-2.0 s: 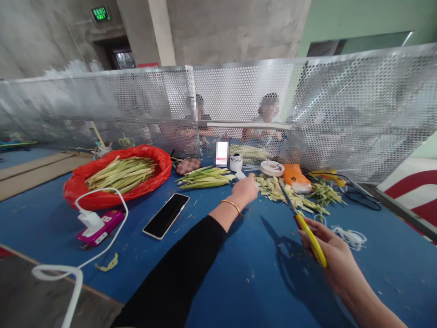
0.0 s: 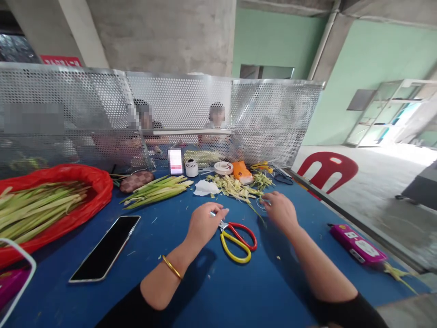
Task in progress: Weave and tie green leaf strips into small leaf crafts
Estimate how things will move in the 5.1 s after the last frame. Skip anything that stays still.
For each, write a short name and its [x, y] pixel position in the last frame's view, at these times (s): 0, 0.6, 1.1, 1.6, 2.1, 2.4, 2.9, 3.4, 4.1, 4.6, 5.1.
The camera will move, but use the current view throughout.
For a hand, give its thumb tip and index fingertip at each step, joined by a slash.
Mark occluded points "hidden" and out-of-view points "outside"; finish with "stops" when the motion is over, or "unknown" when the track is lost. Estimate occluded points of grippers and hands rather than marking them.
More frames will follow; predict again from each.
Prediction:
long knotted white string: [264, 201] [252, 209] [219, 218] [217, 226] [215, 225] [214, 226] [215, 223] [229, 202] [218, 207] [211, 211] [212, 212]
left hand: [225, 209]/[224, 218] [226, 215]/[224, 204] [214, 205]/[217, 211] [207, 204]/[209, 210] [210, 205]/[212, 212] [208, 203]/[210, 210] [210, 203]/[215, 206] [191, 201]/[195, 204] [182, 196]/[180, 205] [181, 201]/[179, 206] [200, 212]/[197, 216]
right hand: [262, 204]/[259, 203] [247, 192]/[249, 197] [228, 202]/[230, 206] [239, 188]/[242, 193] [220, 197]/[218, 195] [219, 206]/[221, 212] [210, 217]/[209, 218] [233, 191]/[237, 197] [237, 193]/[237, 198] unknown

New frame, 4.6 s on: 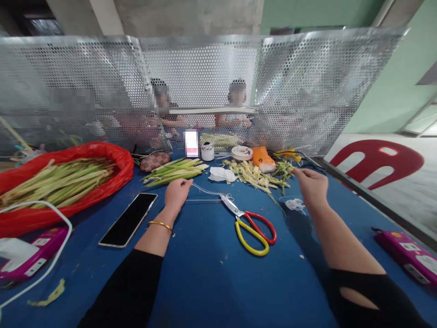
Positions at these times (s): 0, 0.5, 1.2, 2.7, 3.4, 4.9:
long knotted white string: [225, 196] [227, 197] [254, 194] [246, 195] [233, 199] [234, 189]
small white string bundle: [295, 205] [297, 205] hidden [283, 182] stops
left hand: [194, 182]/[193, 188] [214, 196]/[211, 199] [260, 166]/[250, 173] [210, 184]/[210, 183] [232, 194]/[232, 198] [225, 187]/[222, 193]

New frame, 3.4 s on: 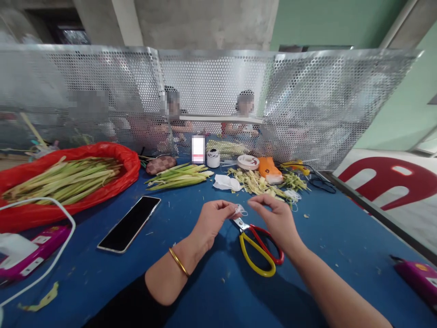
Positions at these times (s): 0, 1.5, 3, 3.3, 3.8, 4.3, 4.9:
long knotted white string: [240, 210] [241, 200] [237, 193] [237, 197] [230, 191] [227, 194] [234, 218]
left hand: [239, 205]/[239, 209] [232, 197]/[229, 203] unknown
right hand: [250, 201]/[250, 201] [260, 194]/[260, 199] [291, 183]/[291, 184] [306, 186]/[306, 183] [324, 187]/[323, 182] [345, 185]/[344, 182] [317, 204]/[318, 205]

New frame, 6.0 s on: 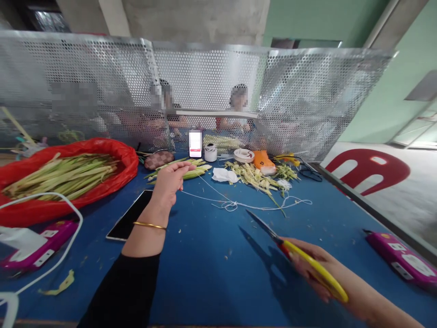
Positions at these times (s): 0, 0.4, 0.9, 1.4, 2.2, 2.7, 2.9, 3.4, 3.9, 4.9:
red and yellow handled scissors: [290, 248] [245, 244] [242, 237] [240, 234] [249, 240] [255, 256] [246, 241] [245, 223] [270, 236] [303, 317]
short white string piece: hidden hidden hidden hidden hidden hidden hidden [207, 189] [225, 198] [237, 223]
left hand: [190, 167]/[192, 165] [196, 166]/[200, 164] [196, 164]/[199, 161] [199, 163]/[205, 154] [191, 160]/[198, 154] [193, 160]/[199, 155] [193, 160]/[200, 155] [197, 164]/[201, 157] [228, 194]/[236, 191] [231, 251]/[227, 251]
right hand: [286, 251]/[275, 245] [251, 226]/[232, 239] [249, 217]/[232, 232] [251, 212]/[227, 230] [262, 218]/[237, 234] [269, 228]/[240, 244] [258, 215]/[235, 232] [245, 202]/[234, 217] [275, 218]/[254, 222] [304, 289]/[279, 320]

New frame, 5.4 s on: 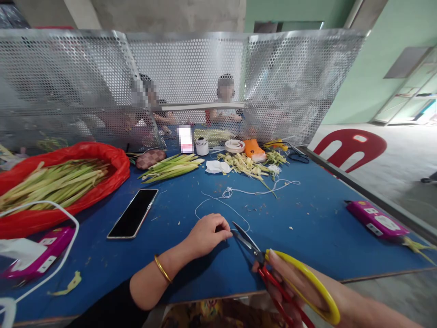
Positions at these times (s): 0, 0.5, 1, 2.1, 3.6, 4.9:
red and yellow handled scissors: [273, 270] [273, 269] [280, 278] [291, 222] stops
short white string piece: [231, 209] [230, 208] [230, 207] [254, 191] hidden [298, 193]
green corn husk leaf: hidden hidden hidden hidden [175, 166] [215, 184]
left hand: [230, 233]/[227, 236] [226, 232]/[227, 237] [226, 230]/[225, 235] [244, 193]/[241, 198] [176, 164]/[180, 165] [217, 187]/[221, 184]
right hand: [265, 251]/[258, 280] [264, 249]/[260, 280] [278, 275]/[267, 291] [276, 211]/[271, 200] unknown

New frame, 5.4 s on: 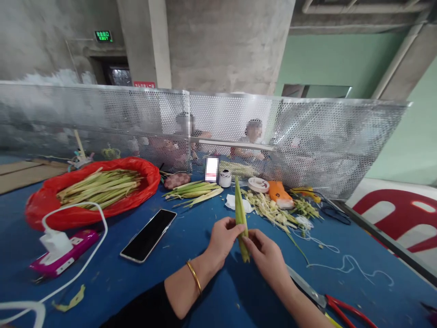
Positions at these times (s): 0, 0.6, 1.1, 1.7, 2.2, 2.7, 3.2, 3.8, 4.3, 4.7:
crumpled white tissue: [236, 203] [236, 203] [236, 203] [236, 203] [241, 204] [253, 192] [243, 207] [228, 231] [227, 235] [263, 219]
green corn husk leaf: [241, 221] [245, 228] [250, 224] [246, 231] [226, 221] [231, 229] [232, 235] [231, 210] [232, 219] [242, 227]
left hand: [246, 226]/[244, 227] [262, 239]/[249, 234] [242, 237]/[242, 235] [246, 247]/[244, 229] [221, 235]/[224, 213] [227, 244]/[232, 231] [228, 248]/[235, 238] [229, 236]/[233, 218] [231, 224]/[235, 220] [241, 244]/[236, 236]
right hand: [243, 236]/[243, 241] [251, 239]/[254, 248] [259, 233]/[261, 244] [249, 237]/[254, 247] [246, 207]/[247, 201] [259, 193]/[252, 193] [241, 226]/[235, 227] [230, 228]/[227, 233] [233, 243]/[226, 241] [250, 229]/[251, 223]

